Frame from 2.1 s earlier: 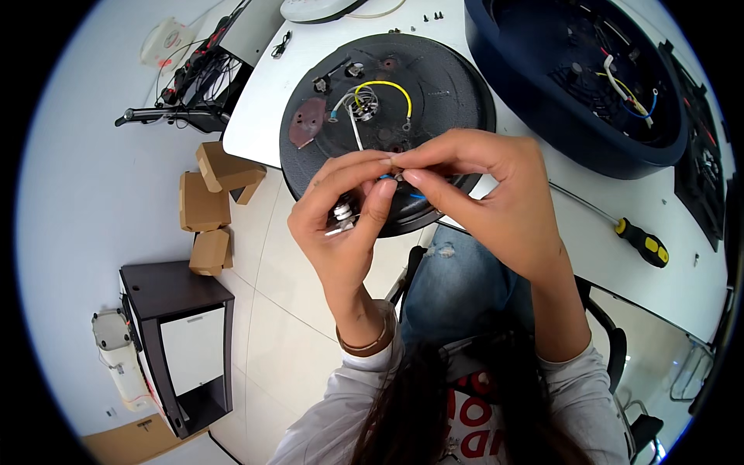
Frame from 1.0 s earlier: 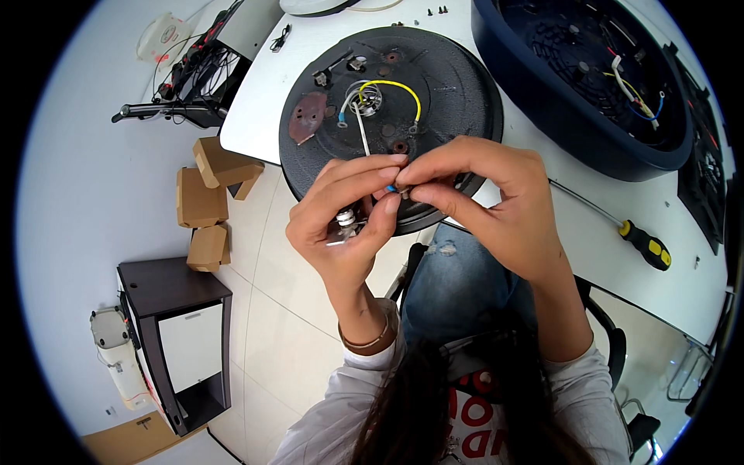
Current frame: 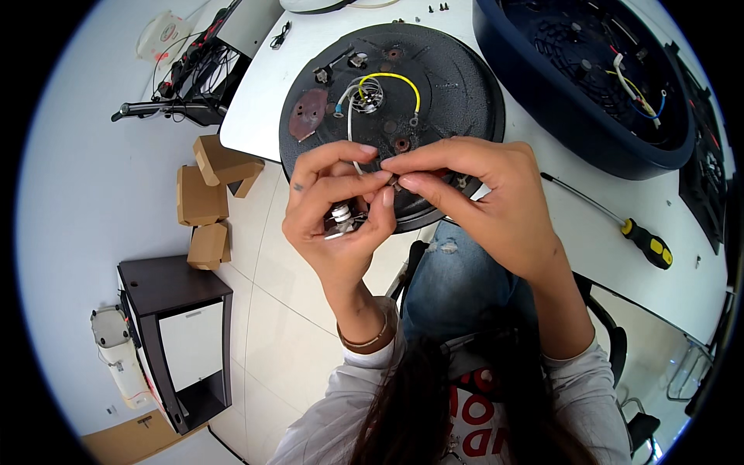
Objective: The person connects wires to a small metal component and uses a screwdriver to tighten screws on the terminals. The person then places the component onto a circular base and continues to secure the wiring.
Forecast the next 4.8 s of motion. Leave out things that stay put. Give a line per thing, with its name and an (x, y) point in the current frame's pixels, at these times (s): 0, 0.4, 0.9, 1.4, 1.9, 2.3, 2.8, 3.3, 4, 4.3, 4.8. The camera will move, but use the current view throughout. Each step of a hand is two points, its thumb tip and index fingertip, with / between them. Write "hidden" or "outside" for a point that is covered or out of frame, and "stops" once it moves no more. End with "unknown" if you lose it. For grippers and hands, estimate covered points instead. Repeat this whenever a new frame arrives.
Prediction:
small metal thermostat with bracket: (342, 216) (331, 213) (304, 233) (312, 264) (336, 290) (375, 297) (383, 288) (367, 254) (373, 226) (374, 222) (367, 225)
white wire with blue terminal: (350, 131) (349, 145) (347, 152) (350, 156) (351, 153) (353, 155) (351, 159) (353, 159) (356, 152) stops
left hand: (388, 186)/(379, 174) (384, 192)/(336, 153) (265, 247)/(280, 236) (271, 248)/(306, 237) (322, 263)/(339, 267) (361, 282)/(377, 276) (376, 285)/(383, 272) (376, 269)/(361, 248) (373, 236)/(367, 197) (364, 225)/(363, 188) (353, 266)/(358, 198)
right hand: (409, 178)/(401, 164) (404, 186)/(393, 175) (401, 191)/(390, 177) (404, 199)/(389, 186) (402, 195)/(394, 182) (402, 189)/(392, 180) (394, 195)/(386, 185) (394, 202)/(386, 192) (399, 199)/(389, 190) (402, 207)/(392, 195) (397, 204)/(389, 191)

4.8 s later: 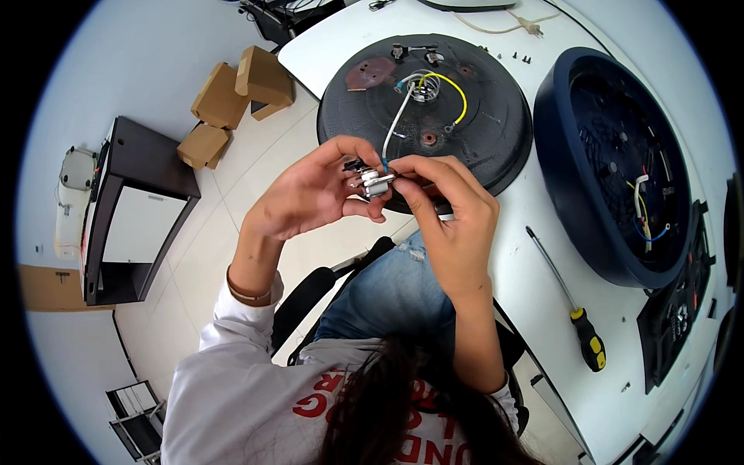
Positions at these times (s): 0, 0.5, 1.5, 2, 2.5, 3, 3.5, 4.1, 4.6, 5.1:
small metal thermostat with bracket: (371, 180) (374, 180) (379, 175) (384, 184) (374, 182) (364, 173) (364, 176) (360, 177) (364, 169) (373, 165)
left hand: (342, 205)/(376, 157) (383, 192)/(383, 160) (385, 178)/(393, 152) (382, 183)/(384, 160) (382, 176)/(380, 158) (392, 182)/(385, 154) (392, 187)/(383, 164) (390, 192)/(386, 163) (366, 187)/(382, 151) (375, 187)/(383, 155)
right hand: (402, 181)/(402, 167) (402, 180)/(404, 165) (408, 179)/(413, 169) (408, 185)/(413, 172) (417, 175)/(418, 161) (414, 179)/(412, 164) (410, 184)/(405, 171) (410, 195)/(404, 178) (405, 179)/(410, 167) (402, 177)/(400, 164)

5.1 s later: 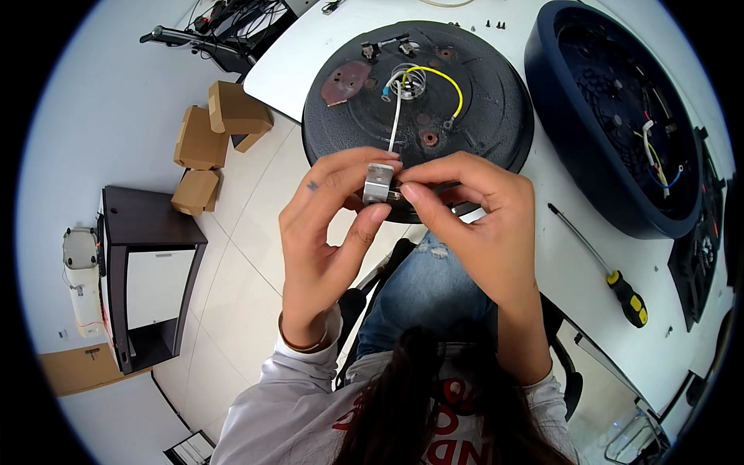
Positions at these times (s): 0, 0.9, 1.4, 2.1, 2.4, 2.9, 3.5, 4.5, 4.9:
small metal thermostat with bracket: (378, 185) (378, 173) (370, 170) (354, 182) (352, 180) (355, 184) (358, 185) (376, 192) (378, 201)
black and yellow screwdriver: (611, 276) (611, 276) (611, 276) (611, 276) (611, 276) (611, 276) (611, 276) (611, 275) (623, 292)
white wire with blue terminal: (395, 126) (396, 121) (388, 120) (379, 118) (384, 118) (388, 120) (385, 118) (382, 114) (391, 120)
indicator lamp with red and blue sleeved leads: hidden hidden (410, 210) (404, 208) (408, 212) (413, 217) hidden (420, 196) (423, 201)
left hand: (386, 207)/(386, 171) (399, 189)/(386, 156) (389, 192)/(381, 155) (382, 192)/(358, 161) (378, 189)/(359, 160) (379, 196)/(361, 163) (385, 205)/(365, 160) (397, 207)/(384, 169) (400, 213)/(389, 175)
right hand: (412, 190)/(406, 176) (414, 183)/(407, 167) (409, 177)/(404, 163) (396, 178)/(385, 165) (394, 180)/(389, 168) (393, 188)/(392, 176) (398, 192)/(392, 172) (612, 294)/(623, 262) (633, 313)/(642, 286)

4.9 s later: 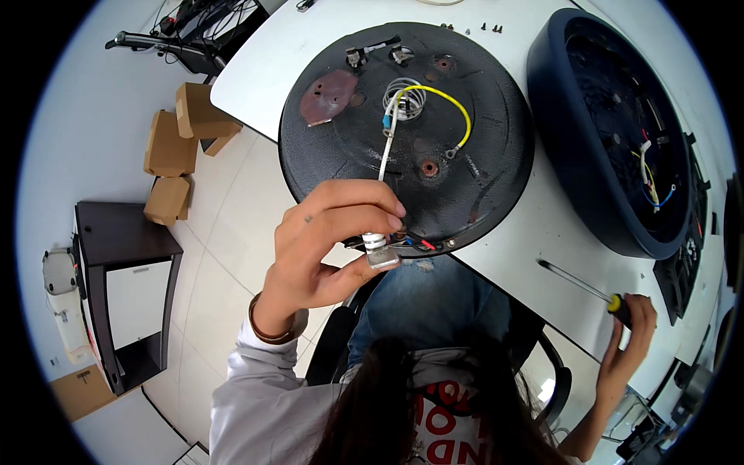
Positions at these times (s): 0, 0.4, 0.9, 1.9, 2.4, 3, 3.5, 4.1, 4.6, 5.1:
small metal thermostat with bracket: (377, 246) (385, 249) (396, 259) (401, 250) (358, 226) (337, 192) (306, 142) (319, 134) (323, 110) (306, 114)
black and yellow screwdriver: (611, 302) (654, 238) (603, 137) (576, 97) (570, 115) (563, 138) (568, 132) (570, 135) (574, 116) (570, 119)
white wire with blue terminal: (387, 151) (395, 155) (408, 151) (426, 150) (411, 137) (401, 119) (370, 104) (365, 173) (379, 138) (357, 138)
indicator lamp with red and blue sleeved leads: (425, 245) (429, 243) (433, 243) (439, 255) (386, 252) (354, 238) (329, 240) (345, 236) (363, 224) (334, 227)
left hand: (400, 256)/(389, 219) (394, 265)/(392, 216) (402, 269)/(402, 228) (400, 269)/(414, 216) (369, 252)/(360, 194) (334, 225)/(340, 154) (284, 180)/(298, 117) (285, 162)/(321, 105) (296, 139)/(324, 85) (306, 149)/(321, 42)
right hand: (620, 319)/(629, 295) (688, 237)/(685, 206) (644, 109)/(626, 98) (607, 89)/(585, 68) (617, 121)/(595, 81) (604, 167)/(589, 107) (628, 154)/(600, 112) (609, 178)/(606, 102) (617, 155)/(613, 105) (610, 156)/(611, 104)

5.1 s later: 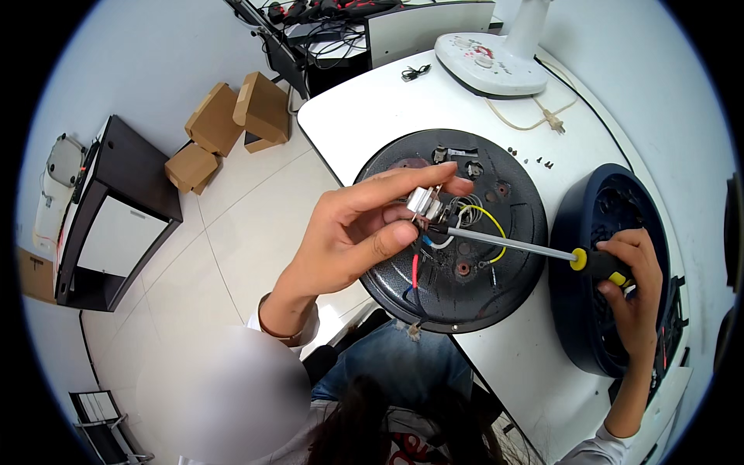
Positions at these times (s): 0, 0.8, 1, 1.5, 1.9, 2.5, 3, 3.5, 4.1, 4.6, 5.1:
small metal thermostat with bracket: (427, 206) (423, 203) (416, 192) (427, 201) (431, 204) (432, 217) (434, 208) (437, 211) (437, 205) (434, 207) (449, 219)
black and yellow screwdriver: (568, 257) (569, 264) (573, 261) (573, 262) (573, 264) (574, 282) (577, 283) (592, 288) (583, 287) (586, 287) (605, 294)
white wire with blue terminal: (451, 236) (458, 236) (461, 230) (459, 234) (458, 236) (460, 232) (448, 246) stops
indicator lamp with red and blue sleeved leads: (415, 281) (416, 282) (424, 274) (423, 276) (421, 279) (409, 270) (412, 261) (416, 269) (417, 265) (410, 269) (424, 279)
left hand: (421, 229)/(451, 160) (404, 228)/(425, 163) (400, 211)/(419, 154) (409, 214)/(428, 167) (414, 221)/(431, 174) (411, 235)/(430, 191) (412, 229)/(435, 185) (413, 238)/(436, 196) (416, 236)/(440, 191) (413, 241)/(435, 193) (432, 255)/(446, 206)
right hand: (589, 287)/(603, 251) (588, 297)/(602, 263) (590, 294)/(605, 261) (590, 294)/(603, 261) (589, 294)/(603, 260) (593, 312)/(606, 269) (596, 313)/(608, 278) (611, 308)/(620, 296) (603, 309)/(611, 283) (614, 308)/(611, 282) (624, 308)/(628, 303)

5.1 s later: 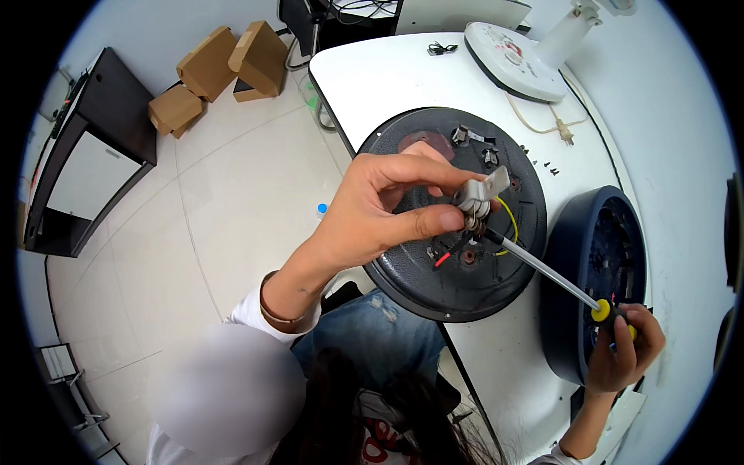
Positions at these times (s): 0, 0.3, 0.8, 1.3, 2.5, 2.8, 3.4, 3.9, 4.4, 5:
small metal thermostat with bracket: (479, 200) (477, 197) (465, 207) (455, 211) (449, 236) (447, 235) (444, 233) (441, 229) (455, 230) (448, 213)
black and yellow screwdriver: (593, 305) (583, 298) (582, 295) (573, 300) (560, 319) (564, 317) (558, 312) (555, 315) (563, 312) (565, 312)
white wire with blue terminal: (471, 228) (473, 229) (476, 230) (494, 212) stops
indicator lamp with red and blue sleeved leads: (442, 258) (446, 273) (423, 272) (428, 267) (410, 311) (412, 311) (436, 298) (439, 296) (477, 262) (474, 239)
left hand: (457, 234)/(475, 185) (459, 230)/(477, 185) (443, 245)/(462, 185) (434, 234)/(463, 184) (424, 262)/(459, 212) (423, 260)/(457, 212) (422, 260)/(455, 210) (419, 259)/(452, 208) (428, 262)/(461, 199) (434, 246)/(451, 174)
right hand: (606, 321)/(615, 316) (590, 324)/(604, 296) (593, 319)/(613, 292) (585, 322)/(613, 300) (610, 341)/(603, 312) (585, 355)/(609, 315) (604, 336)/(606, 307) (601, 352)/(608, 308) (618, 336)/(606, 307) (588, 366)/(614, 311)

